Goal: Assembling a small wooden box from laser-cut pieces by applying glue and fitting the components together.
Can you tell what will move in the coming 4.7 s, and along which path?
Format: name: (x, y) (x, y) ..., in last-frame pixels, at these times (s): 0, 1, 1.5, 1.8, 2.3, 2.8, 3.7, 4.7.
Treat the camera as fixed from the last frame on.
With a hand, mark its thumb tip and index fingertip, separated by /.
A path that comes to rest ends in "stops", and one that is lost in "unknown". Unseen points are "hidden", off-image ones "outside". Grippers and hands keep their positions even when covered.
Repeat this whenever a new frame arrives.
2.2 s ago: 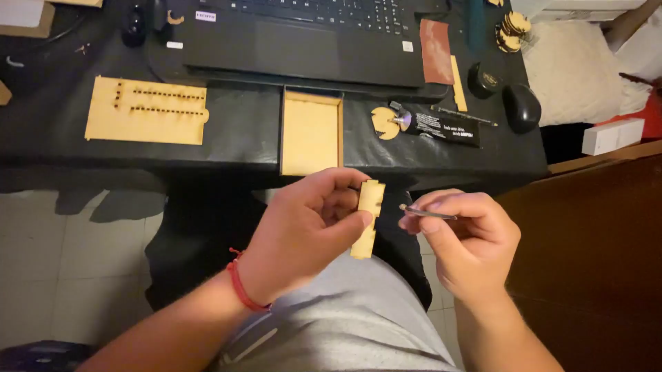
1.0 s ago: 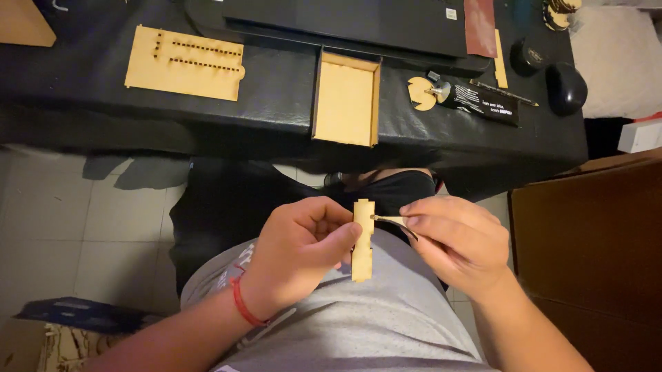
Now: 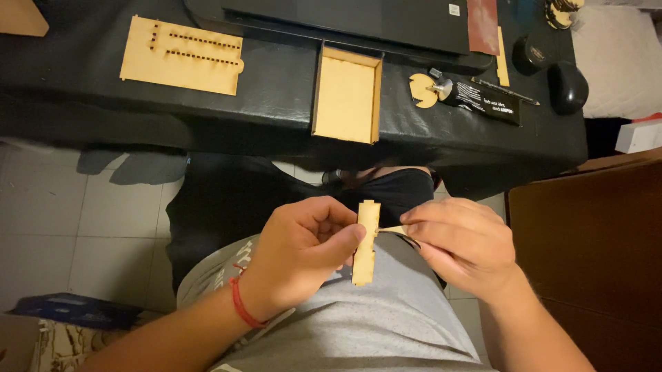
notched wooden side panel: (365, 243) (370, 247) (368, 247) (368, 246) (371, 248) (370, 248) (373, 250) (376, 254)
curved pointed wooden scrap (glue applicator): (400, 230) (409, 221) (413, 215) (407, 210) (399, 208) (408, 204) (415, 210) (420, 217)
left hand: (361, 228)/(362, 238) (365, 234)/(362, 249) (365, 234)/(361, 246) (365, 235)/(359, 249) (367, 237)/(361, 252) (368, 238)/(363, 250) (372, 238)/(366, 248) (374, 241)/(370, 249)
right hand: (414, 235)/(412, 234) (419, 222)/(421, 222) (418, 218)/(425, 215) (417, 211)/(417, 209) (413, 206)/(413, 205) (422, 202)/(425, 198) (426, 210)/(429, 208) (424, 216)/(428, 212)

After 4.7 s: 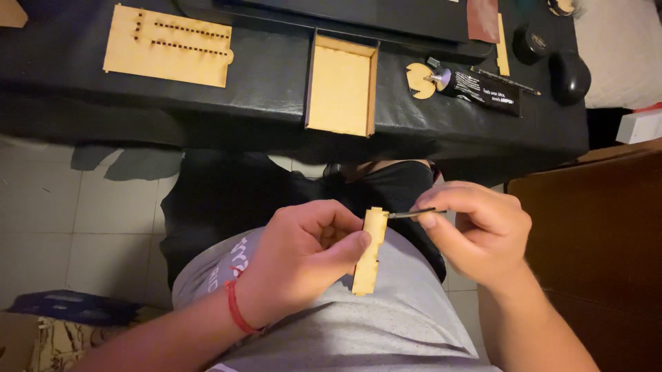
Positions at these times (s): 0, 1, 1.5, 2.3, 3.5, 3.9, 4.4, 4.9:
notched wooden side panel: (370, 251) (368, 254) (368, 249) (369, 250) (372, 230) stops
curved pointed wooden scrap (glue applicator): (416, 213) (418, 209) (402, 241) (404, 230) (399, 243) (395, 250) (396, 264) (393, 270)
left hand: (368, 238)/(365, 246) (366, 240)/(365, 250) (365, 236)/(361, 246) (367, 239)/(362, 249) (367, 217)/(367, 227) (365, 210)/(363, 220) stops
right hand: (420, 212)/(424, 208) (428, 208)/(431, 204) (410, 238)/(412, 237) (411, 226)/(411, 228) (405, 242)/(404, 241) (400, 246)/(400, 249) (400, 267)/(404, 270) (421, 289)/(407, 281)

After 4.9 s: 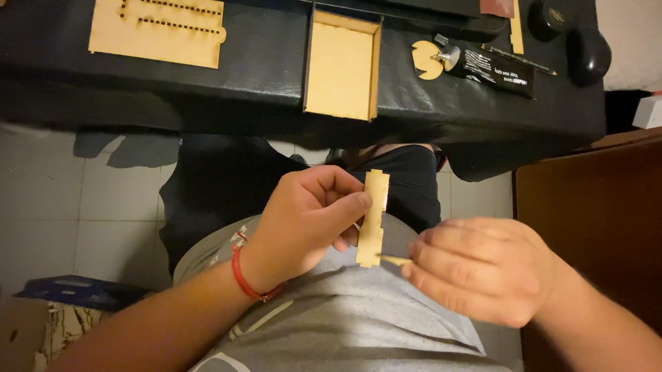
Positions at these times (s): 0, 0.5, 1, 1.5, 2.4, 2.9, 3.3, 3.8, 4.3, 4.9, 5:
notched wooden side panel: (372, 218) (382, 228) (381, 224) (387, 228) (386, 230) (385, 227) (383, 226) (383, 225) (391, 224) (357, 201) (356, 202)
curved pointed wooden scrap (glue applicator): (397, 261) (412, 243) (411, 257) (408, 274) (423, 213) (417, 244) (417, 270) (410, 269) (409, 256) (461, 122) (451, 91)
left hand: (367, 197)/(368, 209) (379, 213)/(373, 225) (379, 205)/(375, 216) (383, 210)/(382, 220) (383, 213)/(380, 226) (383, 209)/(379, 220) (380, 205)/(378, 218) (381, 205)/(381, 216) (387, 212)/(380, 226) (347, 185)/(348, 193) (346, 187)/(347, 195)
right hand: (427, 281)/(412, 272) (431, 250)/(422, 240) (427, 262)/(423, 255) (423, 281)/(422, 280) (438, 214)/(436, 211) (436, 250)/(430, 242) (430, 276)/(427, 260) (422, 271)/(425, 271) (418, 259)/(425, 263) (471, 117)/(471, 129) (453, 95)/(454, 110)

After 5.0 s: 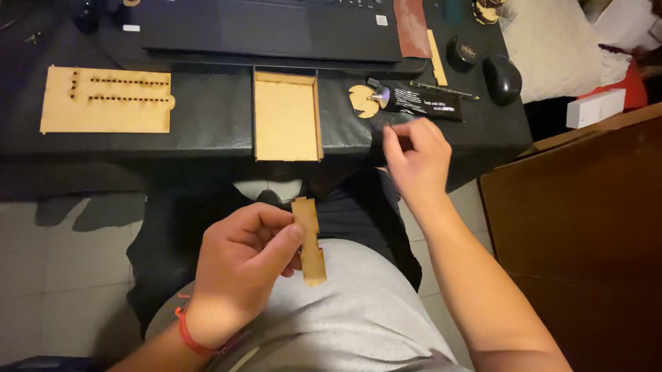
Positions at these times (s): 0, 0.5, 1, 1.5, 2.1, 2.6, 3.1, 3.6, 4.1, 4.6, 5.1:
notched wooden side panel: (309, 241) (304, 244) (305, 245) (304, 246) (305, 246) (305, 248) (302, 247) (302, 246) (304, 244) (306, 229) (310, 193)
curved pointed wooden scrap (glue applicator): (387, 126) (377, 106) (371, 105) (374, 105) (373, 115) (386, 112) (372, 104) (389, 81) outside outside (360, 263)
left hand: (298, 228)/(300, 236) (292, 232)/(292, 240) (295, 232)/(294, 238) (295, 234)/(295, 242) (295, 233)/(296, 242) (297, 234)/(297, 244) (293, 234)/(296, 239) (293, 232)/(296, 242) (294, 230)/(293, 242) (288, 220)/(283, 256) (290, 181)/(289, 198)
right hand: (389, 130)/(393, 142) (383, 114)/(387, 124) (376, 114)/(381, 120) (381, 113)/(386, 121) (383, 125)/(385, 132) (397, 121)/(396, 130) (382, 113)/(385, 122) (400, 91)/(402, 99) (533, 17)/(532, 17) outside (376, 263)/(385, 253)

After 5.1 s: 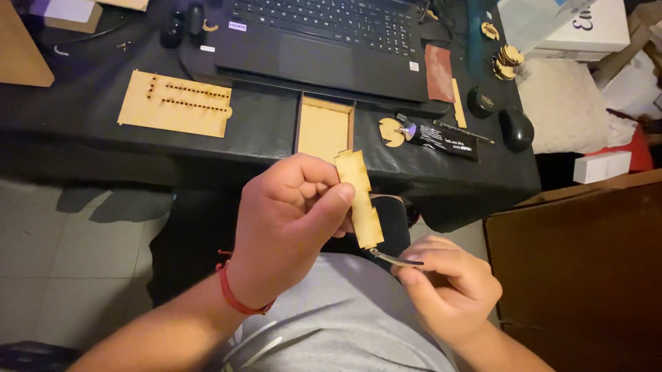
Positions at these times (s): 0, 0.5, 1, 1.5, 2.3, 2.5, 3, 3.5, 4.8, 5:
notched wooden side panel: (360, 199) (362, 201) (362, 201) (360, 201) (280, 205) (286, 213) (305, 205) (306, 211) (321, 190) (325, 189)
curved pointed wooden scrap (glue applicator): (397, 260) (396, 252) (402, 253) (423, 251) (402, 147) stops
left hand: (345, 187)/(341, 201) (351, 192)/(347, 200) (352, 194)/(346, 198) (348, 193)/(342, 200) (265, 193)/(262, 195) (277, 201)/(277, 197) (296, 197)/(292, 189) (297, 204)/(282, 193) (312, 191)/(304, 194) (315, 189)/(306, 194)
right hand: (402, 270)/(410, 263) (401, 259)/(406, 260) (407, 262)/(412, 263) (425, 261)/(432, 262) (412, 157)/(410, 153) (417, 159)/(412, 146) (327, 254)/(329, 244) (331, 240)/(334, 235) (328, 204)/(327, 199) (334, 204)/(334, 201)

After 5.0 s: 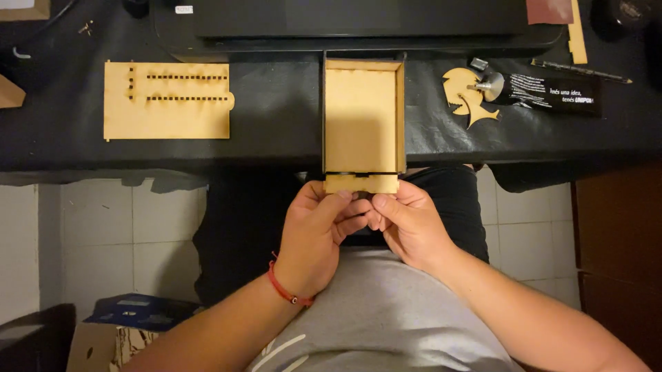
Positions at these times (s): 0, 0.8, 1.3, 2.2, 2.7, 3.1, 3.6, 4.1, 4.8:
notched wooden side panel: (361, 184) (365, 179) (367, 172) (365, 175) (366, 173) stops
left hand: (347, 191)/(337, 196) (355, 187)/(346, 187) (355, 181)/(346, 186) (354, 184)/(350, 187) (354, 179)/(352, 183) (355, 181)/(354, 186) (322, 171)/(324, 146) (318, 173)/(323, 152) (327, 169)/(325, 156)
right hand: (375, 200)/(374, 194) (382, 190)/(379, 193) (386, 185)/(381, 192) (377, 184)/(377, 191) (380, 179)/(376, 185) (383, 172)/(375, 179) (390, 175)/(376, 180) (391, 169)/(375, 174) (381, 173)/(378, 177)

